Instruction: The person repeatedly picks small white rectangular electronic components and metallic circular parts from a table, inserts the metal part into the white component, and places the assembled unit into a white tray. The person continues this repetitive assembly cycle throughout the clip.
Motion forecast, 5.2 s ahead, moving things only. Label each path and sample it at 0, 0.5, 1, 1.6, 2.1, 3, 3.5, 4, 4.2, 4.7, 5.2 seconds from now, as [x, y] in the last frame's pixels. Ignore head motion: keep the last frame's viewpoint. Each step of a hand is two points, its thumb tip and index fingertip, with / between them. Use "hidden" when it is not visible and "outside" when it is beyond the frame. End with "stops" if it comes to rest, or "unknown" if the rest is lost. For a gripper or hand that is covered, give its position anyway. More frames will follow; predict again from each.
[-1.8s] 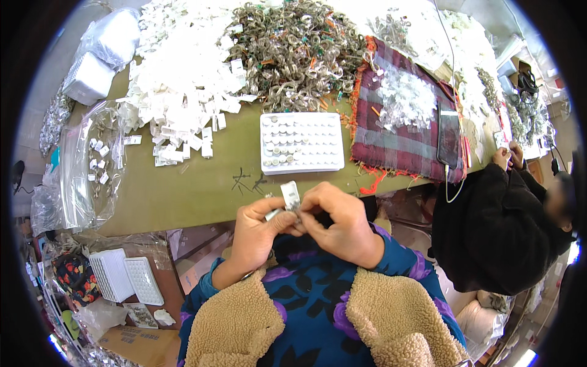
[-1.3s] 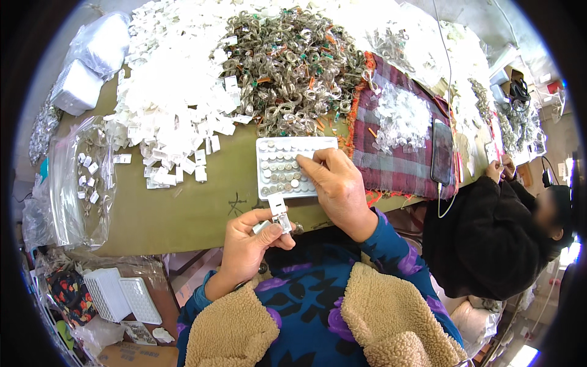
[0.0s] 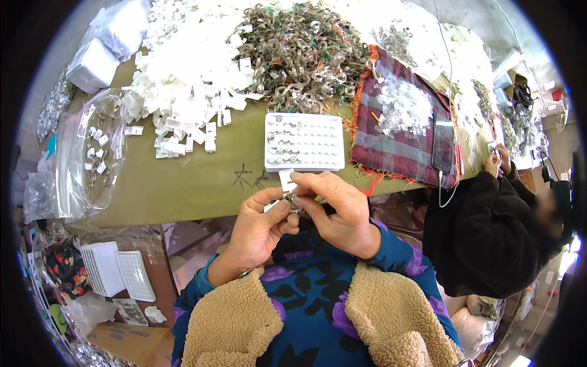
white hinged plastic battery case: [289, 187] [284, 183] [276, 184] [287, 182] [270, 189] [317, 207] [330, 203] [308, 204] [302, 213] [289, 208] [277, 203]
small closed white plastic case: [271, 206] [267, 202] [259, 194] [266, 203] [253, 206] hidden hidden [281, 206] [275, 212] [278, 218] [257, 206]
coiled wire with small circuit board: [299, 200] [298, 202] [297, 204] [295, 207] [294, 210] [327, 213] [343, 214] hidden hidden hidden hidden
left hand: [280, 201]/[290, 191] [286, 198]/[290, 190] [276, 189]/[284, 182] [282, 197]/[290, 188] [273, 199]/[280, 194] [304, 196]/[311, 200] [325, 196]/[330, 194] [294, 199]/[305, 192] [291, 206]/[300, 203] [297, 211]/[302, 208] [272, 197]/[279, 192]
right hand: [303, 200]/[295, 178] [299, 203]/[290, 191] [309, 156]/[304, 141] [295, 196]/[293, 186] [299, 203]/[295, 182] [335, 213]/[341, 199] [380, 138]/[380, 138] [327, 207]/[313, 187] [318, 223]/[299, 201] [309, 230]/[291, 213] [287, 200]/[286, 194]

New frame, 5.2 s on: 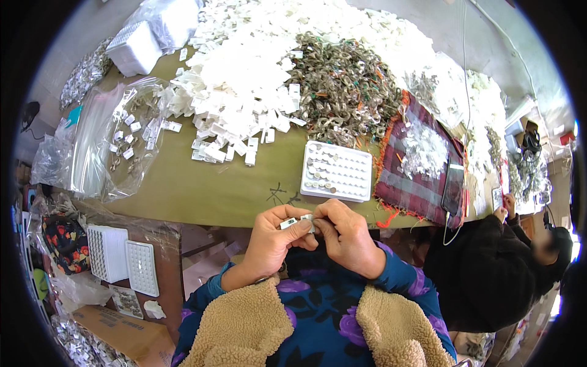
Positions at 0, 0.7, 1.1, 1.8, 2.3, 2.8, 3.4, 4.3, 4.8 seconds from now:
white hinged plastic battery case: [251, 153] [252, 164] [270, 180] [255, 175] [295, 211] [296, 215] [277, 197] [299, 209] [295, 197]
small closed white plastic case: [288, 223] [236, 195] [242, 198] [257, 207] [270, 215] [280, 222] [281, 220] [283, 217] [280, 210]
coiled wire with small circuit board: hidden hidden hidden [332, 110] [277, 185] [331, 231] [299, 209] [328, 216] [328, 219]
left hand: [304, 216]/[309, 213] [244, 184]/[252, 177] [263, 183]/[271, 173] [257, 181]/[260, 171] [303, 222]/[300, 208] [302, 227]/[302, 208] [285, 207]/[281, 193] [298, 218]/[302, 211] [294, 209]/[296, 202]
right hand: [317, 221]/[317, 216] [259, 173]/[262, 163] [271, 186]/[276, 175] [346, 121]/[349, 120] [318, 197]/[324, 182] [314, 233]/[316, 227] [307, 212]/[307, 209] [315, 219]/[313, 219] [304, 222]/[305, 203]

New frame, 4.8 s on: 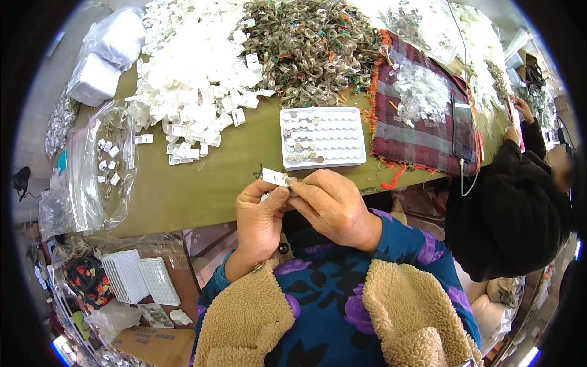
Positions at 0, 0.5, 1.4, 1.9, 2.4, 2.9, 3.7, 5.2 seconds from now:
white hinged plastic battery case: [277, 179] [273, 205] [289, 197] [294, 194] [291, 178] [289, 175] [298, 189] [281, 176]
small closed white plastic case: [265, 196] [274, 206] [292, 224] [278, 212] [275, 194] [276, 191] [284, 207] [278, 203]
coiled wire with small circuit board: [319, 196] [319, 200] [319, 211] [316, 205] [313, 186] [311, 188] hidden [307, 190]
left hand: [280, 191]/[282, 183] [291, 211]/[276, 199] [281, 201]/[298, 191] [293, 203]/[299, 193] [288, 186]/[296, 175] [284, 185]/[291, 178] [291, 201]/[301, 195] [280, 181]/[288, 175]
right hand: [294, 203]/[288, 183] [308, 204]/[306, 194] [324, 214]/[323, 202] [325, 187]/[324, 177] [324, 167]/[322, 155] [318, 186]/[309, 171] [315, 208]/[306, 199] [311, 168]/[303, 149]

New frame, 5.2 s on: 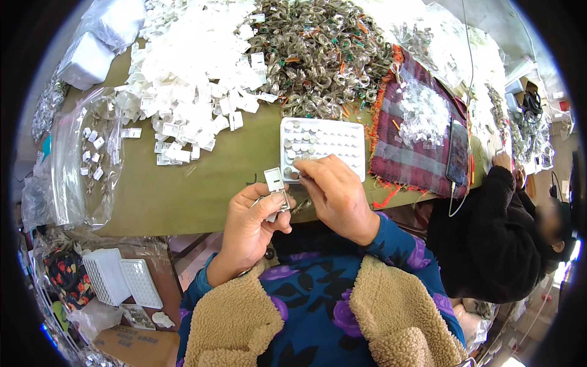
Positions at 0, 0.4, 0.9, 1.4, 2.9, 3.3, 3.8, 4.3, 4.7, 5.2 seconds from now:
white hinged plastic battery case: [276, 188] [283, 188] [307, 201] [329, 208] [328, 203] [325, 205] [311, 204] [321, 203] [325, 197] [302, 196]
small closed white plastic case: [271, 217] [277, 217] [289, 220] [301, 222] [301, 216] [299, 216] [290, 214] [301, 211] [301, 211] [281, 218]
coiled wire with small circuit board: [302, 206] [308, 207] [330, 225] hidden hidden hidden [330, 225] [338, 224] [341, 215] hidden
silver button cell battery: hidden hidden [403, 163] [406, 167] [406, 167] [406, 167] [404, 164] [401, 162] [352, 208] hidden
left hand: [275, 194]/[283, 187] [277, 195]/[289, 188] [301, 206]/[311, 197] [315, 216]/[323, 210] [314, 210]/[322, 200] [315, 215]/[321, 202] [311, 211]/[315, 206] [319, 209]/[321, 206] [315, 206]/[324, 196] [297, 211]/[307, 203]
right hand: [307, 182]/[302, 163] [319, 179]/[316, 160] [401, 165]/[404, 154] [338, 237]/[338, 221] [340, 220]/[342, 179] [339, 216]/[339, 172] [388, 182]/[400, 163] [396, 165]/[398, 157] [352, 207]/[353, 199] [316, 214]/[310, 204]

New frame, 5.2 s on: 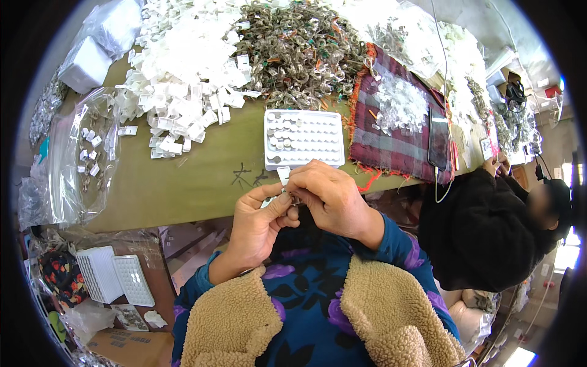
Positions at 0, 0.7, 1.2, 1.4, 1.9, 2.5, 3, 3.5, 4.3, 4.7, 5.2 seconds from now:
white hinged plastic battery case: [285, 180] [298, 199] [313, 201] [319, 202] [332, 204] [317, 210] [317, 207] [319, 208] [307, 206] [300, 204] [244, 174]
small closed white plastic case: [267, 202] [276, 208] hidden hidden hidden hidden hidden hidden [280, 216] [273, 205] [237, 193]
coiled wire with small circuit board: hidden hidden hidden hidden [346, 211] [331, 218] [332, 214] [332, 213] hidden hidden [259, 174]
left hand: [282, 194]/[291, 188] [298, 207]/[301, 202] [283, 189]/[298, 196] [290, 187]/[304, 194] [329, 194]/[326, 197] [311, 199]/[313, 202] [313, 194]/[313, 200] [312, 198]/[316, 198] [304, 210]/[305, 205] [295, 200]/[299, 195] [229, 171]/[243, 159]
right hand: [300, 196]/[292, 184] [295, 190]/[296, 190] [314, 222]/[315, 205] [322, 216]/[329, 203] [369, 132]/[369, 127] [387, 163]/[388, 156] [388, 163]/[390, 154] [391, 155]/[392, 151] [315, 230]/[301, 206] [316, 203]/[316, 200] [263, 139]/[261, 134]

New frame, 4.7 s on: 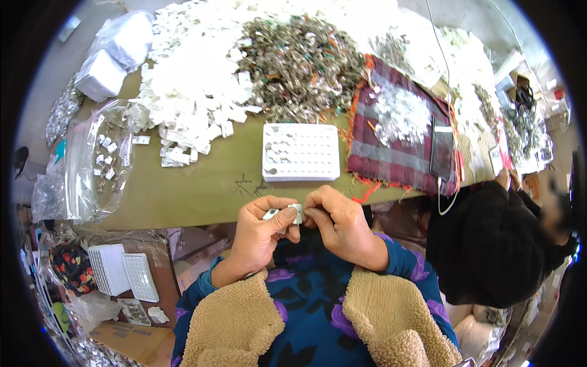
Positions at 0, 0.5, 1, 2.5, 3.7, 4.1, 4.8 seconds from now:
white hinged plastic battery case: [295, 214] [243, 184] [182, 181] hidden hidden hidden hidden
white hinged plastic battery case: hidden hidden hidden [282, 202] [339, 202] [329, 197] [331, 196]
small closed white plastic case: [270, 214] [237, 201] [177, 190] hidden hidden hidden hidden
coiled wire with small circuit board: hidden hidden hidden hidden [363, 179] [344, 183] [349, 179]
left hand: [290, 209]/[295, 204] [230, 181]/[243, 170] [188, 172]/[193, 169] [277, 215]/[285, 210] [338, 214]/[344, 198] [330, 209]/[333, 191] [337, 208]/[335, 179]
right hand: [310, 213]/[310, 210] [261, 152]/[259, 147] [242, 134]/[240, 132] [340, 134]/[338, 123] [360, 189]/[357, 166] [347, 190]/[342, 183] [352, 185]/[352, 177]

